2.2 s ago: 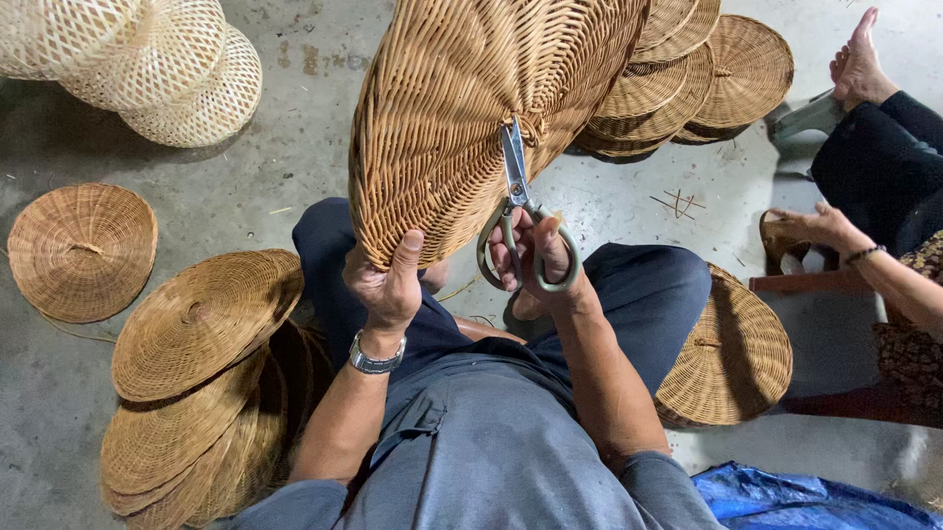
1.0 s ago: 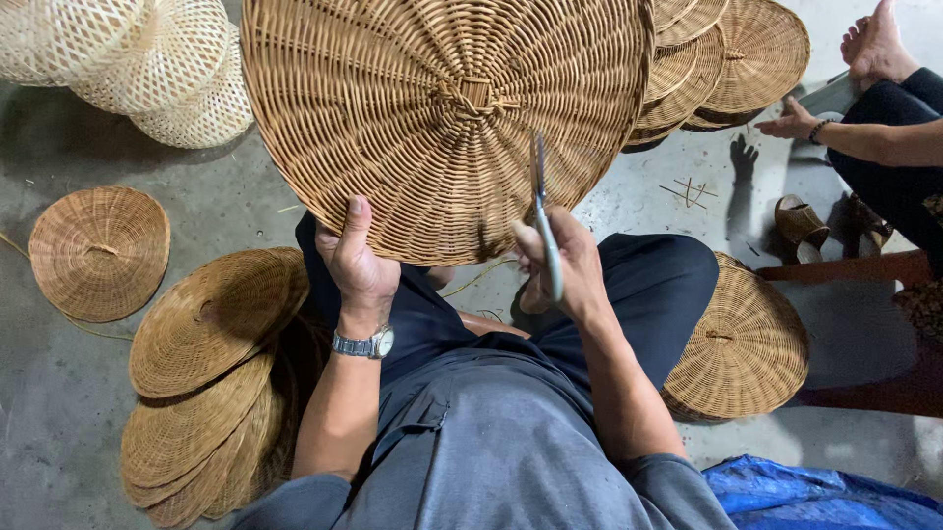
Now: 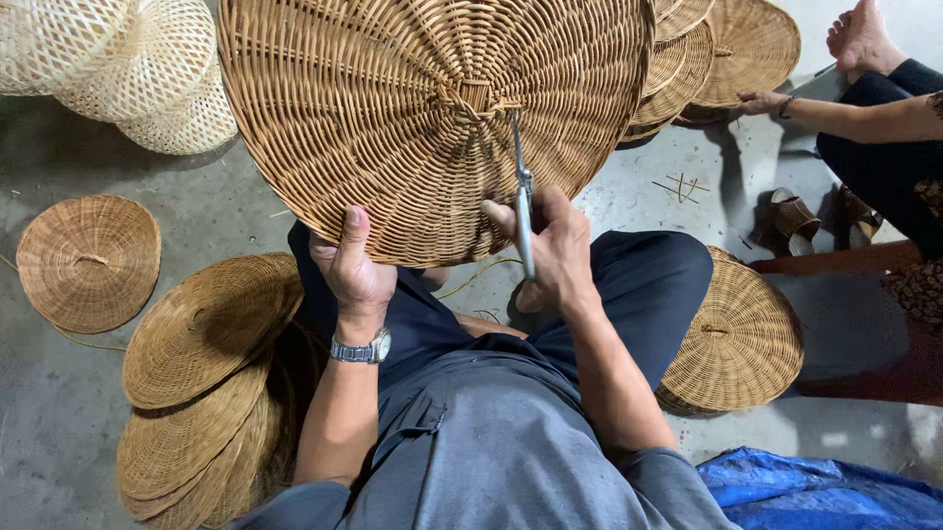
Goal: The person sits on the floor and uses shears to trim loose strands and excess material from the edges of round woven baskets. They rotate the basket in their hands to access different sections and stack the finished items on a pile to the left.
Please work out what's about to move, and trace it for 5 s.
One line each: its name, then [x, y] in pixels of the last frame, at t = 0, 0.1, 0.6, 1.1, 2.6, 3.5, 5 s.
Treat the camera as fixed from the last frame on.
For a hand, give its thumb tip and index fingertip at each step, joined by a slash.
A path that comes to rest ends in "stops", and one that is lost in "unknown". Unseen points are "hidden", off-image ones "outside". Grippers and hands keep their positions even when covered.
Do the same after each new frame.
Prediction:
large round wicker lid: [439, 88] [436, 88] [441, 86] [433, 85] [444, 79] [452, 98] [391, 158]
shears with grey-green handles: [523, 188] [523, 181] [533, 177] [538, 168] [534, 162] [548, 152] [591, 149]
left hand: [353, 214]/[349, 188] [350, 217]/[345, 190] [339, 211]/[330, 178] [324, 206]/[316, 175] [357, 199]/[346, 173] [359, 211]/[355, 185] [262, 192]/[247, 157]
right hand: [487, 211]/[524, 218] [488, 207]/[543, 209] [500, 209]/[555, 200] [510, 207]/[567, 184] [508, 190]/[554, 194] [526, 165]/[558, 105] [551, 180]/[549, 164]

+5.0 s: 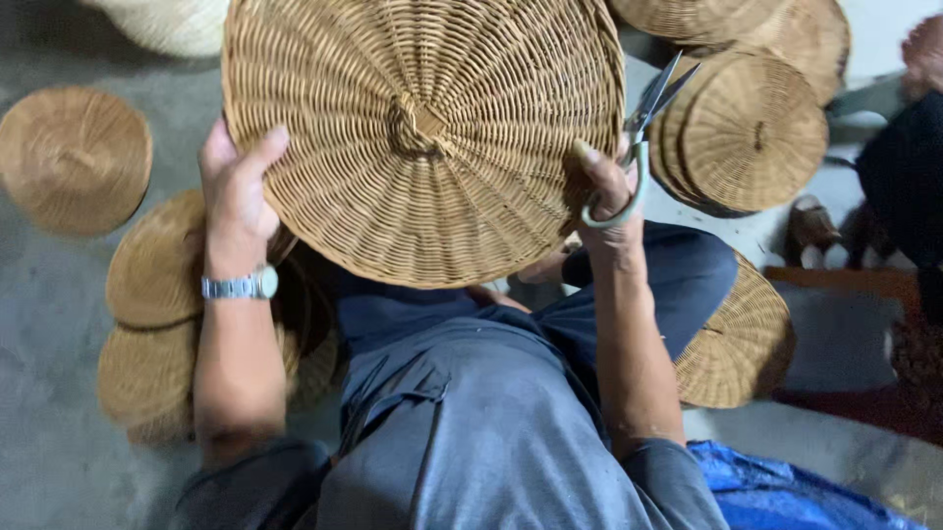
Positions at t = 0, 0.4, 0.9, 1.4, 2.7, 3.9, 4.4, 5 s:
large round wicker lid: [423, 115] [399, 155] [404, 154] [412, 164] [396, 155] [533, 70] [537, 46] [556, 90]
shears with grey-green handles: [637, 135] [561, 163] [568, 168] [569, 165] [634, 142] [688, 155] [696, 171] [787, 120]
left hand: [280, 132]/[267, 91] [435, 204]/[408, 156] [436, 205]/[416, 158] [475, 255]/[430, 160] unknown
right hand: [589, 163]/[588, 145] [519, 177]/[514, 159] [518, 185]/[531, 172] [526, 181]/[528, 173] [571, 185]/[572, 147] [666, 152]/[658, 157] [652, 175]/[663, 149] [738, 127]/[742, 109]

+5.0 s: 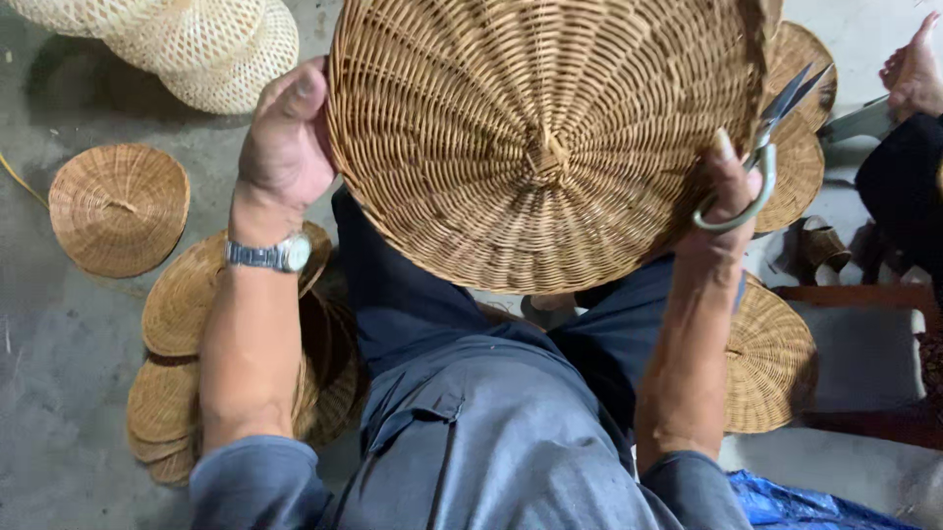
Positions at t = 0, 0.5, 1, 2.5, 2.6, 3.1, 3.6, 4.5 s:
large round wicker lid: [545, 121] [539, 126] [492, 96] [563, 104] [596, 114] [641, 126] [630, 135] [592, 118]
shears with grey-green handles: [760, 140] [794, 122] [616, 196] [589, 214] [596, 280] hidden hidden [654, 197]
left hand: [312, 85]/[376, 71] [361, 99]/[377, 75] [385, 116]/[393, 100] [519, 247]/[521, 199] [537, 263]/[549, 214] [603, 305]/[627, 257] [618, 310]/[636, 265] [529, 246]/[532, 211]
right hand: [716, 148]/[719, 132] [762, 124]/[759, 142] [582, 219]/[625, 194] [553, 233]/[580, 170] [583, 239]/[590, 185] [614, 252]/[590, 224] [619, 274]/[598, 238] [604, 232]/[597, 191]

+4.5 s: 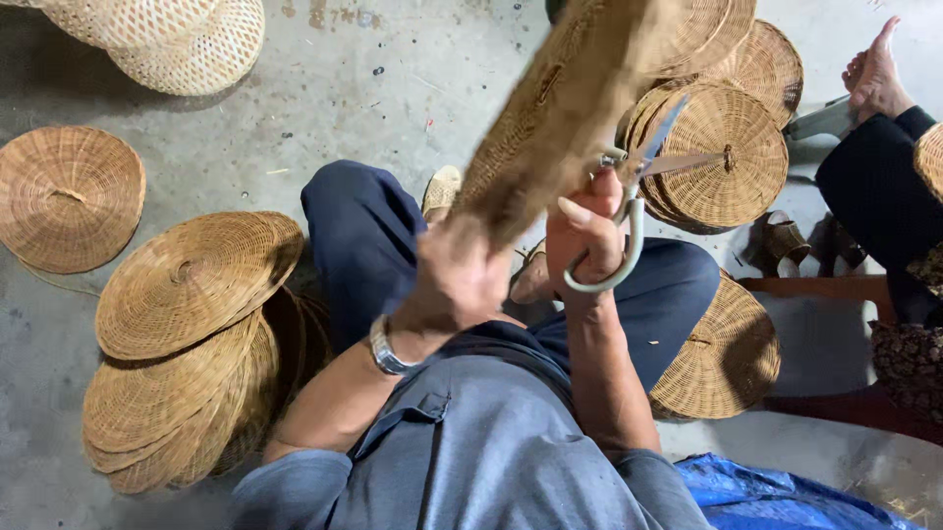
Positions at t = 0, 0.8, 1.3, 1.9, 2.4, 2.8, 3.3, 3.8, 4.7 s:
large round wicker lid: [567, 96] [489, 85] [491, 85] [447, 25] [471, 18] [426, 44] [418, 43] [402, 45] [390, 55]
shears with grey-green handles: [629, 177] [543, 150] [531, 131] [652, 144] [653, 148] [734, 134] [561, 226] [528, 218] [558, 186]
left hand: [507, 229]/[509, 194] [384, 146]/[383, 119] [383, 142]/[384, 115] [345, 125]/[337, 92] [359, 158]/[360, 121] [382, 175]/[382, 133] [381, 139]/[367, 89] [381, 136]/[358, 85] [393, 165]/[367, 123]
right hand: [581, 213]/[573, 172] [530, 214]/[561, 161] [533, 174]/[560, 144] [606, 174]/[632, 152] [601, 156]/[621, 167] [679, 146]/[688, 131] [551, 282]/[535, 227] [504, 248]/[534, 217] [557, 210]/[591, 190]

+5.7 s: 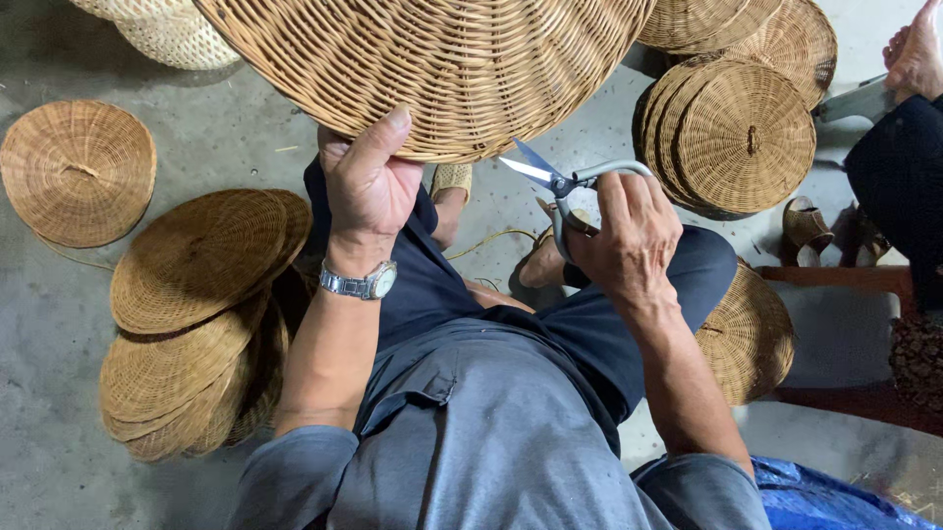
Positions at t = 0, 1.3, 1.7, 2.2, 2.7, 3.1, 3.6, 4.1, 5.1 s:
large round wicker lid: [427, 22] [473, 30] [427, 28] [425, 28] [426, 28] [448, 36] [470, 44] [487, 60] [427, 47]
shears with grey-green handles: [564, 185] [559, 184] [596, 197] [590, 176] [601, 167] [604, 165] [598, 167] [584, 195] [572, 185]
left hand: [400, 120]/[380, 69] [407, 107]/[403, 58] [362, 102]/[350, 47] [357, 111]/[343, 60] [350, 108]/[340, 48] [349, 95]/[342, 34] [353, 88]/[347, 23] [363, 91]/[375, 29] [366, 106]/[358, 47]
right hand: [567, 203]/[598, 189] [566, 199]/[595, 194] [571, 220]/[621, 196] [588, 199]/[622, 171] [610, 188]/[642, 166] [617, 172]/[647, 156] [624, 164]/[641, 147] [622, 197]/[636, 184] [566, 209]/[604, 193]

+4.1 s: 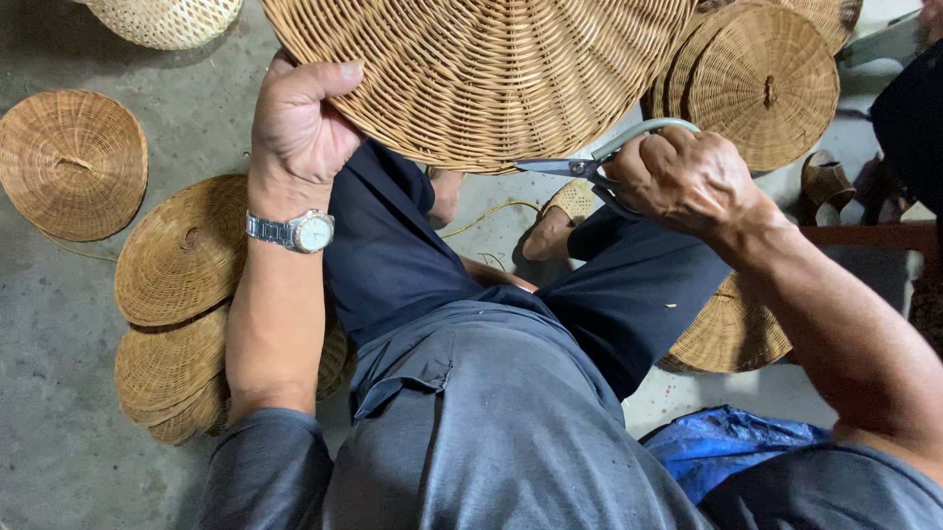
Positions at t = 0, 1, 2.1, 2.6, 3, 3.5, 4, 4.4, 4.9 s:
large round wicker lid: [479, 29] [412, 19] [400, 4] outside outside [510, 33] [538, 67] [534, 67] [449, 22]
shears with grey-green handles: [589, 169] [575, 160] [626, 132] [675, 108] [721, 64] [716, 89] [715, 109] [712, 117] [688, 89]
left hand: [350, 71]/[358, 2] [352, 87]/[340, 23] [345, 89]/[334, 24] [354, 105]/[356, 41] [372, 116]/[371, 57] [334, 102]/[375, 68] [335, 94]/[369, 72] [332, 98]/[361, 87] [311, 109]/[329, 76]
right hand: [629, 169]/[644, 155] [570, 185]/[609, 167] [615, 152]/[649, 139] [679, 124]/[628, 118] [685, 74]/[689, 78] [685, 105]/[674, 88] [703, 108]/[687, 85] [694, 114]/[682, 89] [649, 87]/[667, 90]

